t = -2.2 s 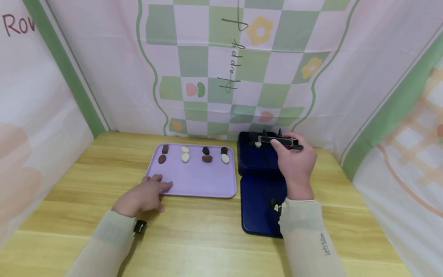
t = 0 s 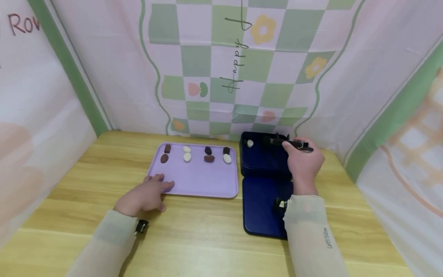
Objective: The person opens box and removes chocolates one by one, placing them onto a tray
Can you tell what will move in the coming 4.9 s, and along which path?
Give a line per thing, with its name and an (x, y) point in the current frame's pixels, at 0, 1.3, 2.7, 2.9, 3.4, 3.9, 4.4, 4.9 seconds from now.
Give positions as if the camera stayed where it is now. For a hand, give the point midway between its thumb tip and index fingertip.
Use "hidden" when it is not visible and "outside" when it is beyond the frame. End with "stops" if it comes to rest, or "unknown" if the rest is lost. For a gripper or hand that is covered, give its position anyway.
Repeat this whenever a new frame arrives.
black kitchen tongs: (287, 143) (187, 162) (185, 163) (211, 143) (273, 130) (266, 133) (264, 136) (268, 140)
white oval chocolate: (250, 143) (250, 143) (250, 143) (250, 143) (250, 143) (250, 143) (250, 143) (252, 152)
right hand: (297, 140) (197, 163) (196, 161) (224, 143) (285, 126) (277, 129) (274, 132) (277, 137)

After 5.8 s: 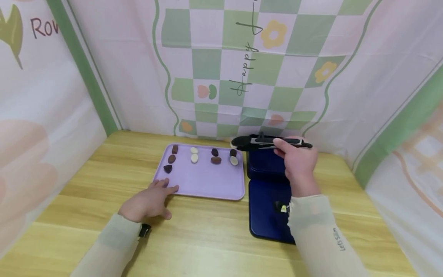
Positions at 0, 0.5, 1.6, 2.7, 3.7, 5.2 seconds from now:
black kitchen tongs: (269, 143) (228, 155) (220, 160) (277, 133) (276, 134) (294, 143)
white oval chocolate: (234, 145) hidden (193, 167) stops
right hand: (287, 139) (240, 153) (229, 157) (291, 130) (286, 131) (308, 137)

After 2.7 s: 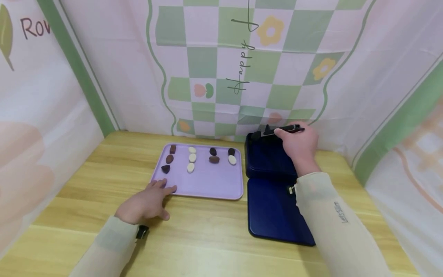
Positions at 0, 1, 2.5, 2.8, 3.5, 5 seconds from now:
black kitchen tongs: (276, 132) (274, 133) (292, 141) (283, 144) (257, 153) (239, 164)
right hand: (289, 128) (284, 130) (306, 135) unknown

